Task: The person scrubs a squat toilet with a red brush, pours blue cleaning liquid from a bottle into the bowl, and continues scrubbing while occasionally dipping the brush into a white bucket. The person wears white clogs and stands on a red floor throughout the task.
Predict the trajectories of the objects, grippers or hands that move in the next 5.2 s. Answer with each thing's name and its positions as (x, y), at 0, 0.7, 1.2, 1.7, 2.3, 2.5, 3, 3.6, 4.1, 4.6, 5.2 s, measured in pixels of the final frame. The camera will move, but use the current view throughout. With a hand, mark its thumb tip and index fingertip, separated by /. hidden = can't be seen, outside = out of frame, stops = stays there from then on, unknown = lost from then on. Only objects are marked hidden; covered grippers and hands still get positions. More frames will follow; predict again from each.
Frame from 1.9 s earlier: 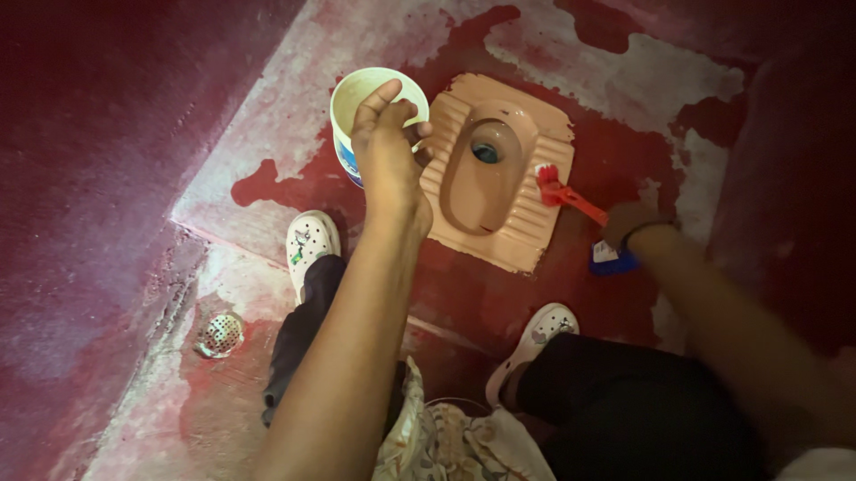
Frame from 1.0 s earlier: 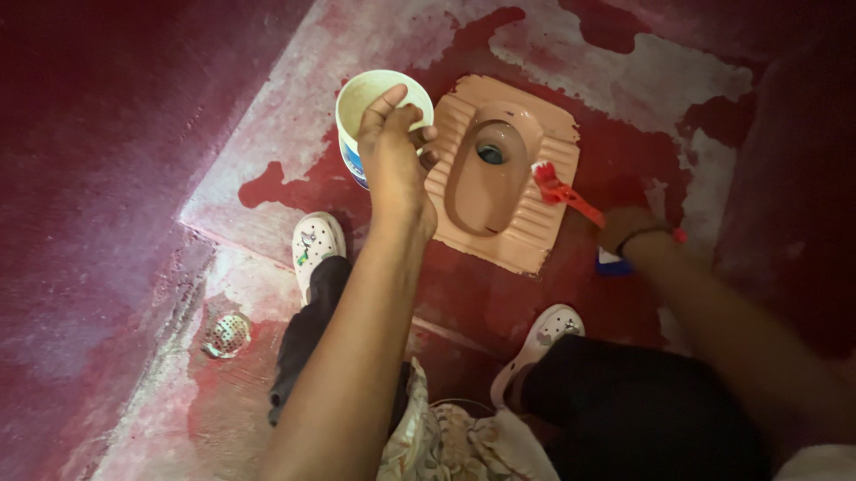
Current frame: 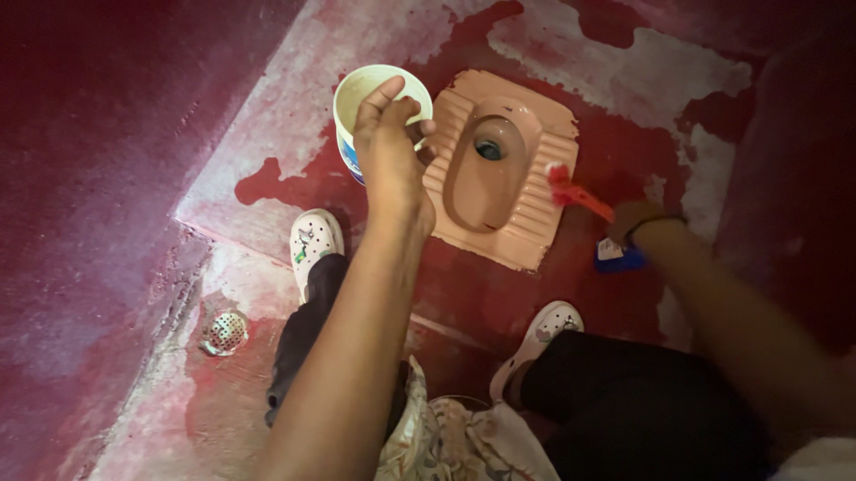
red toilet brush: (597, 206) (593, 201) (597, 184) (588, 195) (593, 190) (589, 200) (547, 189) (536, 167) (523, 179) (522, 187) (520, 189)
left hand: (404, 105)/(401, 82) (405, 107)/(402, 82) (408, 109)/(404, 84) (413, 106)/(408, 81) (408, 103)/(404, 79) (409, 102)/(405, 77) (365, 84)/(352, 62) (376, 82)/(375, 81) (376, 83)/(376, 79) (377, 81)/(379, 86) (376, 88)/(374, 74)
right hand: (611, 227)/(621, 226) (608, 225)/(616, 219) (632, 212)/(633, 191) (612, 221)/(602, 203) (610, 230)/(603, 201) (613, 228)/(605, 202) (589, 185)/(596, 173) (570, 157)/(570, 145) (553, 153)/(556, 150) (557, 163)/(562, 162) (563, 153)/(561, 155)

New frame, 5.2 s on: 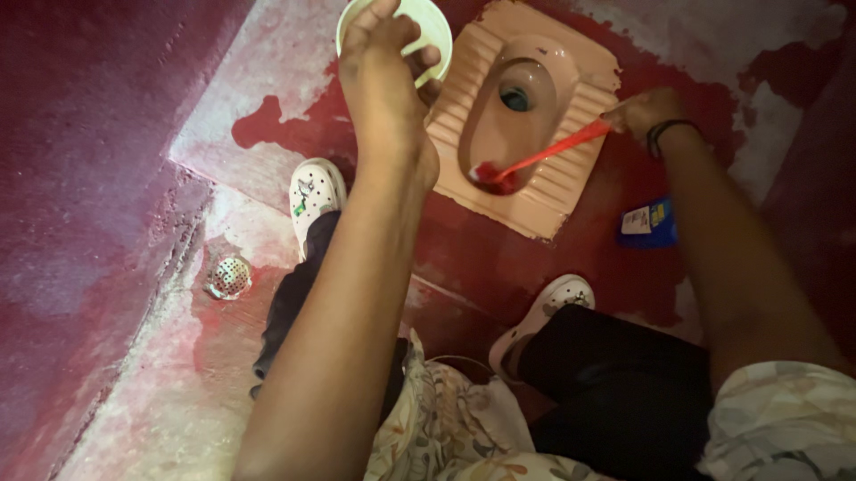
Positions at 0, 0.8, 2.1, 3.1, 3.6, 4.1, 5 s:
red toilet brush: (554, 150) (606, 92) (617, 81) (567, 143) (556, 152) (576, 114) (564, 147)
right hand: (610, 110)/(608, 113) (639, 95)/(650, 84) (640, 93)/(651, 90) (621, 117)/(621, 110) (594, 125)/(595, 119) (620, 111)/(617, 115) (605, 130)/(613, 133)

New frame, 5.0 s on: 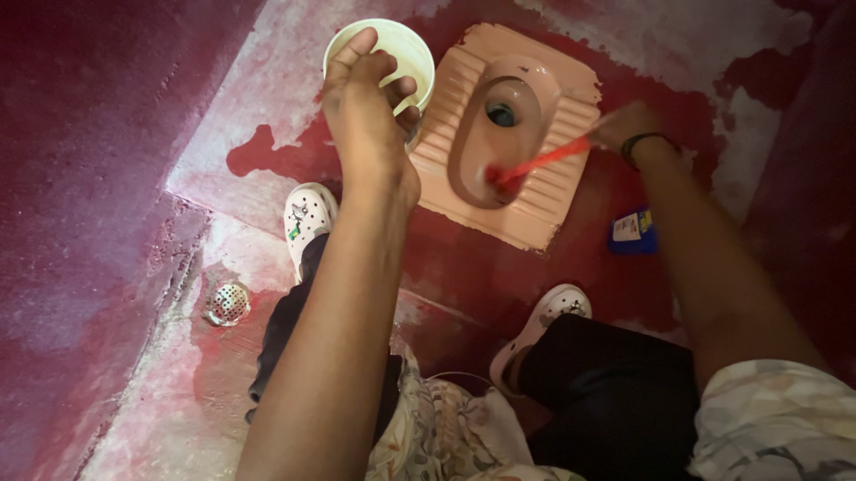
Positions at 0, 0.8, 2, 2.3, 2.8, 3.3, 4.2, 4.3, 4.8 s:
red toilet brush: (548, 156) (564, 131) (522, 150) (550, 122) (540, 143) (519, 146) (509, 169) stops
left hand: (376, 58)/(369, 31) (378, 59)/(372, 32) (412, 61)/(405, 36) (408, 58)/(398, 36) (397, 57)/(397, 34) (402, 58)/(400, 45) (393, 55)/(393, 46) (393, 53)/(391, 47) (383, 56)/(387, 39)
right hand: (586, 138)/(594, 140) (605, 125)/(612, 121) (573, 126)/(576, 114) (578, 114)/(575, 90) (571, 112)/(585, 102) (541, 125)/(548, 116) (523, 168)/(525, 152) stops

